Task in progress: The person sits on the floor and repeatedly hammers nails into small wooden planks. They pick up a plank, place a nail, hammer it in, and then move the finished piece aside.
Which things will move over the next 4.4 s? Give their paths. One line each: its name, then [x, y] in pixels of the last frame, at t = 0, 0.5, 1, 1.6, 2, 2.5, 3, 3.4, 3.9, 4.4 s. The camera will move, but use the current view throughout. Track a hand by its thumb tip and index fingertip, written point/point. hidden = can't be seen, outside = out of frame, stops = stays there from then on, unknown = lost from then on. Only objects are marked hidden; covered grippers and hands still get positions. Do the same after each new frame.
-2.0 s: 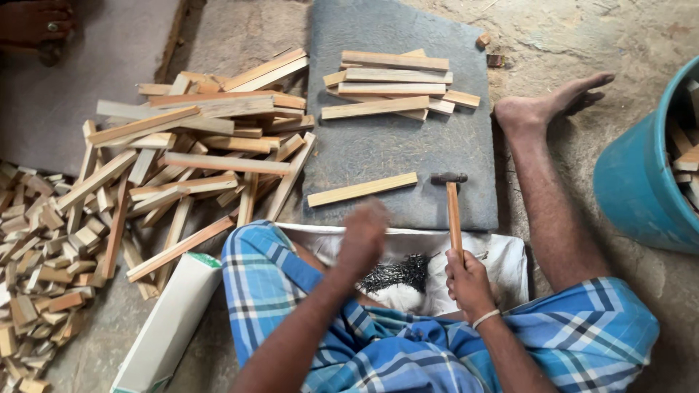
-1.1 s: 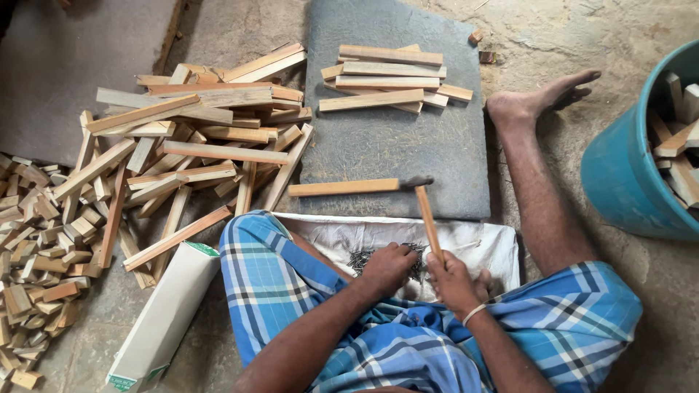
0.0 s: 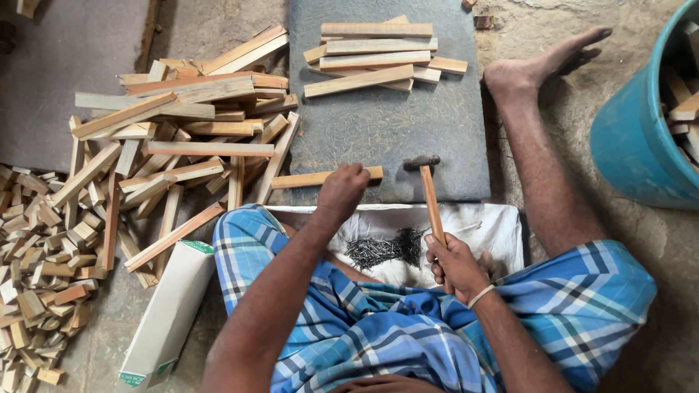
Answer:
hammer with wooden handle: [431, 203] [431, 193] [441, 185] [436, 199] [438, 196] [425, 204] [424, 206] [428, 203] [426, 201] [418, 197]
yellowish wooden plank: [327, 178] [322, 175] [316, 173] [323, 167] [342, 174] [316, 180] [316, 180] [316, 180] [310, 179] [307, 179]
left hand: [359, 175]/[363, 173] [380, 171]/[376, 152] [372, 167]/[371, 143] [370, 146]/[375, 135] [304, 173]/[290, 162] [393, 250]/[394, 241] [397, 236]/[395, 230] [365, 185]/[362, 178] [362, 168]/[361, 157] [358, 169]/[360, 154]
right hand: [428, 236]/[427, 245] [432, 234]/[437, 239] [446, 236]/[452, 223] [440, 236]/[445, 245] [439, 236]/[439, 250] [427, 242]/[428, 255] [425, 243]/[426, 253] [424, 240]/[426, 251] [426, 236]/[429, 249] [429, 239]/[439, 236]

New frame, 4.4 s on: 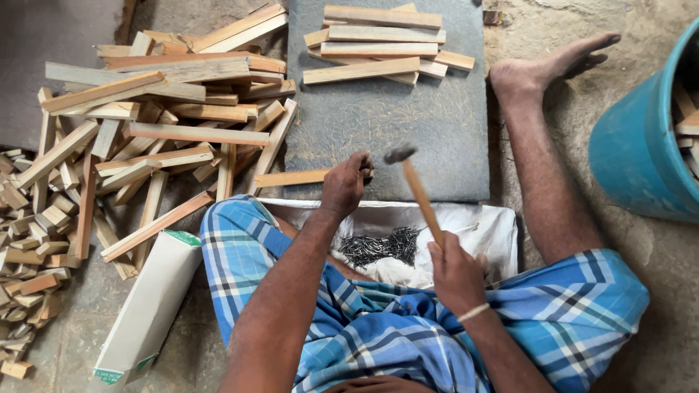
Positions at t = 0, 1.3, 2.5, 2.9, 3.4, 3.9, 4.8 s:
hammer with wooden handle: [422, 199] [442, 196] [443, 195] [432, 205] [433, 204] [433, 202] [427, 194]
yellowish wooden plank: [312, 176] [305, 212] hidden hidden hidden hidden hidden
orange-edged wooden plank: [360, 71] [360, 71] [362, 145] [319, 173] [319, 173] [319, 173] [311, 163]
left hand: [362, 167]/[364, 152] [337, 232]/[341, 226] [333, 167]/[339, 162] [403, 258]/[409, 251] [404, 250]/[407, 239] [363, 165]/[366, 153] [365, 163]/[369, 145]
right hand: [431, 242]/[441, 239] [437, 240]/[437, 251] [436, 235]/[434, 246] [428, 242]/[428, 253] [429, 241]/[429, 251] [428, 241]/[428, 250] [433, 242]/[443, 234]

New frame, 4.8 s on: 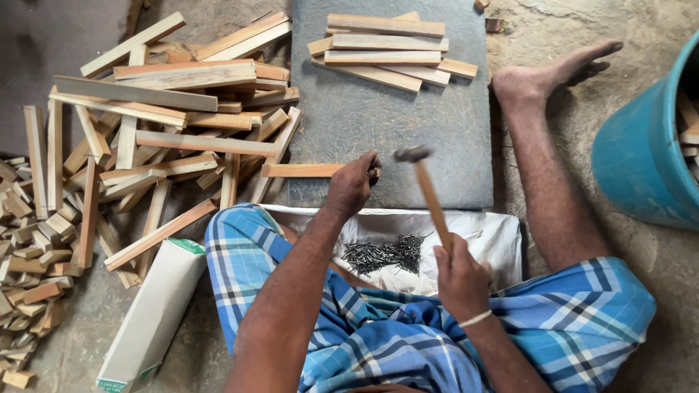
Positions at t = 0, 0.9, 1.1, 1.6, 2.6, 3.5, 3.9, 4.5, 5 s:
hammer with wooden handle: [430, 200] [446, 210] [441, 212] [438, 209] [427, 202] [443, 208] [469, 224] [469, 224] [464, 203]
orange-edged wooden plank: [320, 170] [340, 179] [334, 178] [334, 178] [324, 175] [319, 182] [80, 98] [126, 103] [126, 103]
grey-brown wooden plank: [386, 25] [386, 25] [386, 25] [386, 25] [386, 25] [386, 25] [386, 25] [354, 64] [365, 152]
pale plank with orange stripe: [374, 75] [374, 75] [374, 75] [374, 75] [374, 75] [374, 75] [374, 75] [340, 103] [355, 119]
tan wooden plank: [364, 34] [364, 34] [364, 34] [364, 34] [364, 34] [364, 34] [364, 34] [340, 51] [362, 75]
whitish-grey wooden plank: [390, 43] [390, 43] [390, 43] [390, 43] [390, 43] [390, 43] [390, 43] [367, 83] [396, 107]
white and orange wooden plank: [382, 58] [382, 58] [382, 58] [382, 58] [382, 58] [382, 58] [382, 58] [360, 91] [388, 119]
orange-tan wooden plank: [461, 69] [461, 69] [461, 69] [461, 69] [461, 69] [461, 69] [461, 69] [441, 124] [459, 134]
left hand: [368, 169]/[372, 151] [299, 169]/[280, 163] [346, 198]/[343, 197] [393, 256]/[407, 245] [381, 176]/[378, 161] [367, 190]/[382, 173] [237, 156]/[219, 134] [338, 212]/[340, 194] [346, 200]/[346, 188]
right hand: [436, 247]/[446, 239] [441, 248]/[442, 261] [437, 254]/[437, 265] [434, 252]/[433, 262] [435, 249]/[445, 242] [449, 248]/[450, 252] [425, 141]/[445, 115] [357, 93]/[370, 60] [383, 145]/[371, 150]

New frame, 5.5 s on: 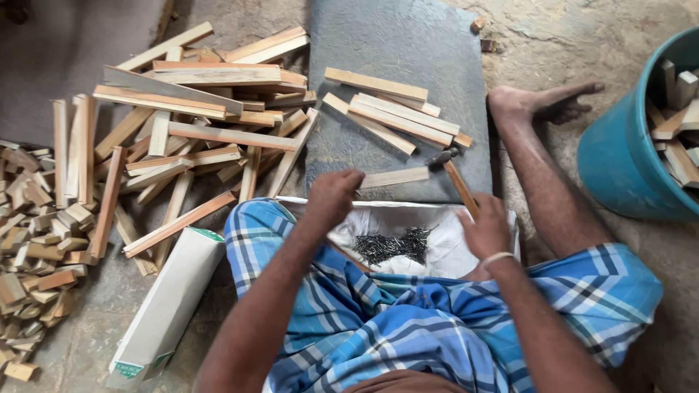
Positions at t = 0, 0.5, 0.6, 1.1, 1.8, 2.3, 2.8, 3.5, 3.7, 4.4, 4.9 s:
hammer with wooden handle: [461, 189] [460, 197] [458, 209] [432, 212] [436, 214] [421, 207] [419, 207] [455, 211] [452, 211] [432, 215] [439, 212]
grey-brown wooden plank: [377, 179] [361, 173] [361, 173] [361, 173] [347, 166] [341, 165] [341, 166] [352, 176] stops
left hand: [358, 188]/[362, 181] [413, 246]/[417, 240] [415, 250]/[420, 244] [401, 225]/[409, 218] [386, 171]/[391, 154] [384, 169]/[387, 156] [378, 170]/[376, 146] [316, 159]/[297, 158] [353, 182]/[347, 158] [404, 239]/[412, 236] [389, 186]/[396, 179]
right hand: [458, 214]/[471, 199] [459, 231]/[461, 237] [458, 243]/[459, 249] [439, 245]/[437, 252] [440, 242]/[437, 252] [438, 241]/[450, 239] [442, 242]/[454, 240] [456, 243]/[455, 255] [457, 242]/[453, 254] [442, 246]/[441, 259] [445, 246]/[436, 251]

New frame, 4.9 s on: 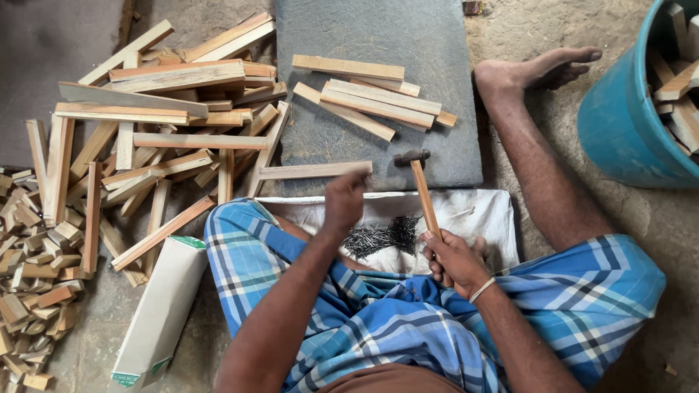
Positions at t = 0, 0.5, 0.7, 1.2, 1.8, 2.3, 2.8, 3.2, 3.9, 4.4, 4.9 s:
hammer with wooden handle: [425, 198] [424, 195] [421, 184] [468, 194] [442, 188] [440, 183] [438, 177] [439, 186] [405, 166] [423, 186] [424, 180]
grey-brown wooden plank: [316, 170] [313, 167] [310, 167] [314, 167] [185, 138] [42, 115] stops
pale plank with orange stripe: [344, 111] [344, 111] [344, 111] [344, 111] [344, 111] [325, 108] [316, 144] [306, 146] [306, 146] [303, 159] [310, 157]
left hand: [365, 178]/[371, 169] [365, 160]/[366, 146] [364, 159]/[367, 150] [358, 164]/[357, 141] [280, 137]/[288, 128] [374, 237]/[375, 231] [376, 241]/[376, 237] [374, 233]/[378, 229] [357, 208]/[366, 190] [328, 165]/[330, 162] [367, 153]/[362, 134]
right hand: [427, 236]/[420, 241] [422, 232]/[424, 242] [427, 232]/[435, 229] [455, 241]/[464, 226] [449, 213]/[463, 194] [374, 141]/[373, 136] [387, 142]/[391, 148] [446, 225]/[454, 210] [406, 198]/[412, 189] [423, 222]/[426, 214] [429, 219]/[435, 222]

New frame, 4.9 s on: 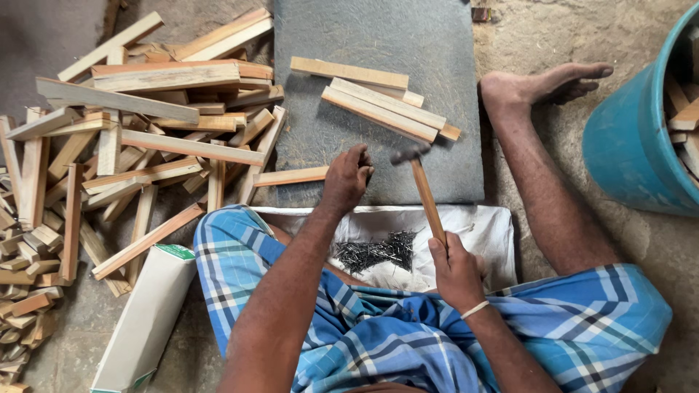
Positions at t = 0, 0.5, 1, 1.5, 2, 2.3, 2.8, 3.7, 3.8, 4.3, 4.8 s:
hammer with wooden handle: [427, 199] [445, 194] [430, 204] [438, 209] [422, 211] [418, 215] [426, 208] [409, 202] [421, 202] [426, 194] [437, 219]
pale plank with orange stripe: [311, 174] [311, 175] [314, 169] [340, 181] [318, 179] [318, 179] [318, 179] [311, 178] [311, 179] [311, 179] [83, 100]
left hand: [370, 167]/[366, 148] [360, 167]/[362, 143] [368, 159]/[371, 148] [312, 182]/[296, 169] [383, 243]/[391, 234] [388, 222]/[383, 212] [364, 168]/[365, 154] [365, 170]/[369, 158] [362, 171]/[367, 157] [353, 188]/[359, 165] [212, 146]/[197, 125]
right hand: [432, 240]/[437, 241] [444, 240]/[454, 226] [434, 243]/[440, 246] [436, 245]/[436, 256] [424, 249]/[424, 259] [418, 250]/[421, 259] [423, 245]/[425, 254] [425, 243]/[437, 236] [432, 243]/[443, 235] [431, 243]/[438, 239] [415, 144]/[423, 120]

